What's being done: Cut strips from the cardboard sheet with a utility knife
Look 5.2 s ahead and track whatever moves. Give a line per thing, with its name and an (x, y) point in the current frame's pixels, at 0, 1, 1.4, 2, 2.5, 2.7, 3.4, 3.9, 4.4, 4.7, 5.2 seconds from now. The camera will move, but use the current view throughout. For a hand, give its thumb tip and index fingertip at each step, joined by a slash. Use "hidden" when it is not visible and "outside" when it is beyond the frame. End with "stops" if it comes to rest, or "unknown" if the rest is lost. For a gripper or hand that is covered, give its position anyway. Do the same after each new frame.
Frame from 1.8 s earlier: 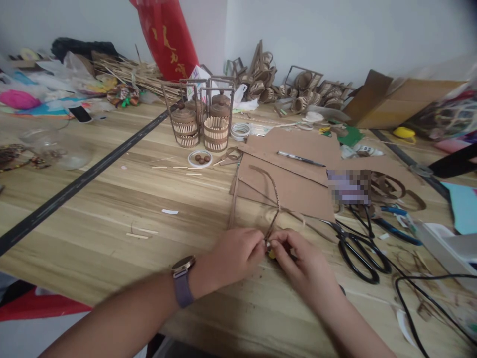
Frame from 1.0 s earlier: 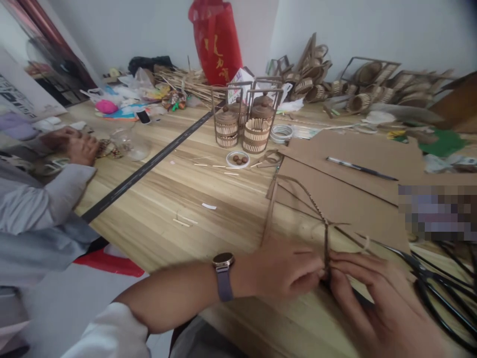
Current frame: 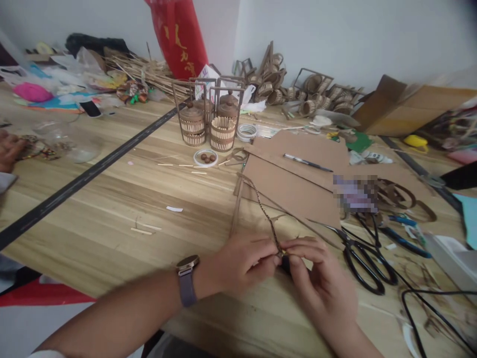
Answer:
corrugated cardboard strip: (265, 213) (275, 202) (275, 205) (274, 208) (280, 206) (284, 209) (284, 210) (273, 210) (279, 210) (286, 213) (294, 209)
thin curled brown paper strip: (287, 217) (298, 217) (299, 219) (294, 218) (302, 219) (305, 220) (301, 223) (292, 223) (297, 223) (299, 226) (304, 226)
left hand: (279, 259)/(266, 270) (270, 253)/(259, 263) (269, 251)/(258, 264) (270, 253)/(259, 263) (270, 252)/(258, 264) (269, 255)/(256, 266) (270, 258)/(259, 267) (273, 255)/(264, 271) (276, 256)/(260, 271) (273, 259)/(261, 272) (277, 245)/(273, 263)
right hand: (292, 253)/(287, 256) (280, 253)/(273, 248) (281, 250)/(275, 250) (281, 246)/(276, 250) (281, 252)/(276, 252) (279, 255)/(275, 253) (286, 251)/(282, 259) (283, 255)/(280, 259) (288, 254)/(286, 261) (290, 253)/(288, 262) (279, 254)/(278, 250)

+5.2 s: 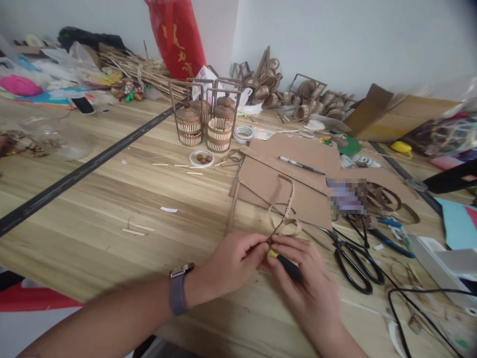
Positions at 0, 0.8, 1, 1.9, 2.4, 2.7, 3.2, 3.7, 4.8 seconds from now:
corrugated cardboard strip: (288, 210) (280, 213) (279, 210) (279, 212) (276, 214) (273, 213) (276, 214) (268, 212) (278, 216)
thin curled brown paper strip: (297, 227) (292, 231) (289, 228) (289, 231) (287, 232) (279, 227) (281, 230) (276, 230) (277, 235)
left hand: (270, 246)/(266, 264) (266, 250)/(259, 268) (271, 246)/(266, 263) (274, 245)/(268, 264) (268, 248)/(265, 269) (268, 247)/(266, 264) (264, 251)/(264, 267) (265, 245)/(263, 262) (260, 250)/(259, 265)

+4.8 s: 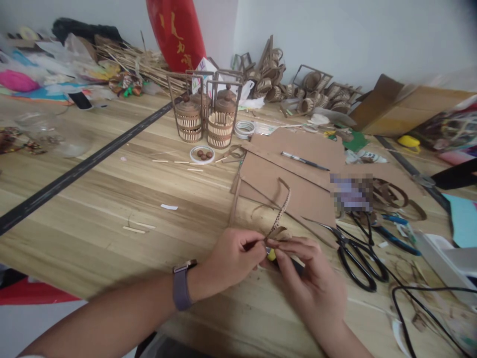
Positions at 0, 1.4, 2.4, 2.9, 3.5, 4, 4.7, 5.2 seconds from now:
corrugated cardboard strip: (281, 214) (262, 218) (262, 219) (263, 221) (270, 219) stops
thin curled brown paper strip: (280, 233) (280, 241) (282, 242) (279, 246) (280, 242) (276, 242) (291, 255) (302, 261)
left hand: (262, 248)/(261, 263) (272, 246)/(268, 253) (272, 245)/(267, 252) (264, 248)/(264, 250) (272, 246)/(271, 255) (262, 244)/(265, 259) (275, 244)/(274, 259) (276, 246)/(273, 262)
right hand: (277, 250)/(276, 250) (279, 249)/(280, 250) (278, 248)/(278, 250) (275, 251)/(275, 254) (278, 249)/(278, 251) (271, 250)/(266, 248) (277, 249)/(277, 246) (280, 249)/(280, 248)

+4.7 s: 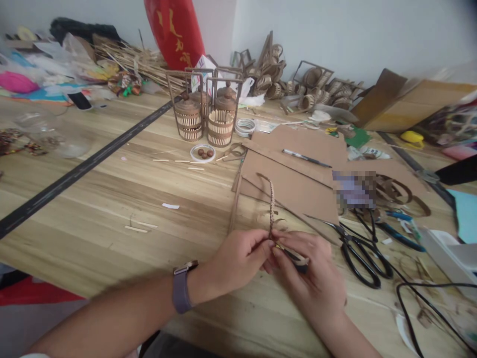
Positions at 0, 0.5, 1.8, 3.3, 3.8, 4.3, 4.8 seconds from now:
corrugated cardboard strip: (272, 217) (273, 219) (215, 184) (212, 200) stops
straight cardboard strip: (234, 207) (234, 207) (234, 207) (231, 181) (260, 203) (252, 183) (247, 186)
thin curled brown paper strip: (294, 253) (306, 259) (316, 243) (405, 200) hidden hidden hidden
left hand: (278, 241)/(277, 257) (279, 244)/(276, 260) (202, 207)/(206, 215) (246, 187)/(229, 207) (278, 204)/(264, 202) (283, 228)/(270, 215) (276, 225)/(267, 219)
right hand: (280, 247)/(280, 244) (283, 247)/(283, 245) (341, 224)/(327, 232) (393, 206)/(384, 203) (317, 230)/(302, 224) (268, 248)/(266, 264) (277, 249)/(271, 247)

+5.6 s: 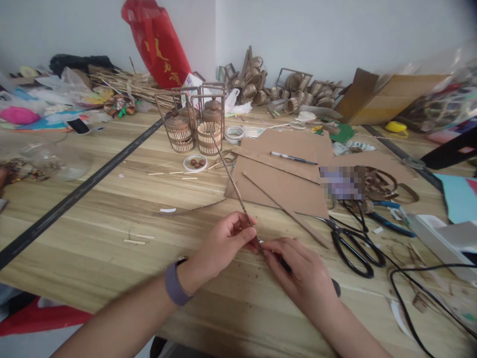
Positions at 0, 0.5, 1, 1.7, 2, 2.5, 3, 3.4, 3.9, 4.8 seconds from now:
straight cardboard strip: (237, 195) (238, 194) (248, 198) (256, 206) (273, 205) (290, 214) (291, 218) (289, 216) (287, 217) (280, 209)
left hand: (263, 227)/(255, 226) (262, 227)/(254, 226) (267, 232)/(263, 228) (262, 245)/(258, 257) (267, 254)/(262, 257) (256, 249)/(256, 260) (258, 249)/(257, 260) (263, 253)/(261, 263) (267, 252)/(264, 264) (259, 247)/(265, 257)
right hand: (268, 250)/(260, 251) (267, 250)/(260, 252) (268, 251)/(265, 261) (274, 249)/(272, 258) (274, 248)/(271, 258) (276, 250)/(272, 258) (280, 248)/(279, 258) (278, 254)/(276, 263) (282, 251)/(285, 263) (269, 248)/(267, 253)

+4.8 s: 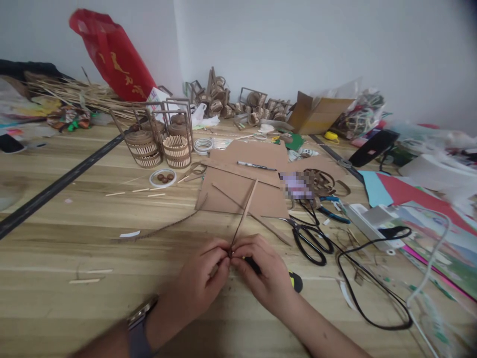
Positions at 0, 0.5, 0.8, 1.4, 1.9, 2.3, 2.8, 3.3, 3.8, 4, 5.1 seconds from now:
straight cardboard strip: (244, 216) (229, 215) (229, 205) (224, 219) (227, 217) (223, 223) (223, 226) (226, 225) (229, 219) stops
left hand: (226, 257)/(234, 266) (233, 255)/(230, 270) (235, 254)/(237, 262) (232, 259)/(236, 274) (236, 253)/(239, 266) (238, 255)/(237, 273) (238, 255)/(239, 265) (240, 261)/(238, 271) (233, 260)/(233, 267) (230, 261)/(233, 268) (238, 253)/(237, 266)
right hand: (235, 257)/(233, 262) (236, 255)/(235, 258) (236, 256)/(231, 258) (244, 247)/(239, 253) (234, 257)/(232, 248) (239, 251)/(236, 254) (240, 251)/(238, 254) (237, 250)/(242, 254) (232, 257)/(233, 260) (233, 255)/(234, 261) (237, 252)/(238, 255)

